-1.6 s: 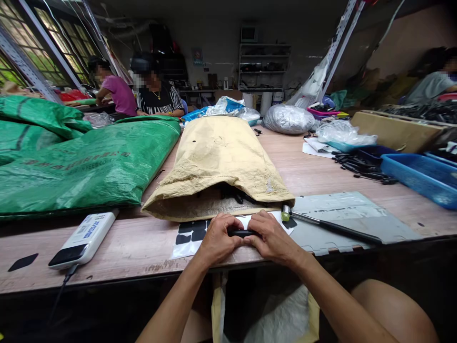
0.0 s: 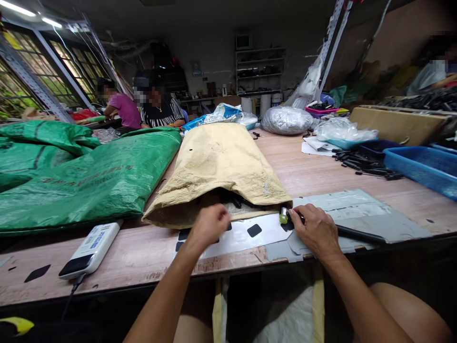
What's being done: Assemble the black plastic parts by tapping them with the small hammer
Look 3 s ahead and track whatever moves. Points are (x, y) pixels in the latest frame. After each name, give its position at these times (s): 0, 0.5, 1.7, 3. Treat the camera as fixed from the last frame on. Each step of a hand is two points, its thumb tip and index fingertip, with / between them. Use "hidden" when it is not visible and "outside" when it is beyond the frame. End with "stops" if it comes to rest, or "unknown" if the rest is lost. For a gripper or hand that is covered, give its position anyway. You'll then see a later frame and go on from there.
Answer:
small hammer with black handle: (334, 229) (334, 229) (290, 248) (316, 223)
left hand: (230, 218)/(231, 223) (208, 205)/(205, 206) (238, 240)/(241, 236) (240, 239)/(241, 233)
right hand: (293, 211)/(296, 216) (293, 213)/(294, 215) (250, 232)/(244, 227) (252, 241)/(254, 231)

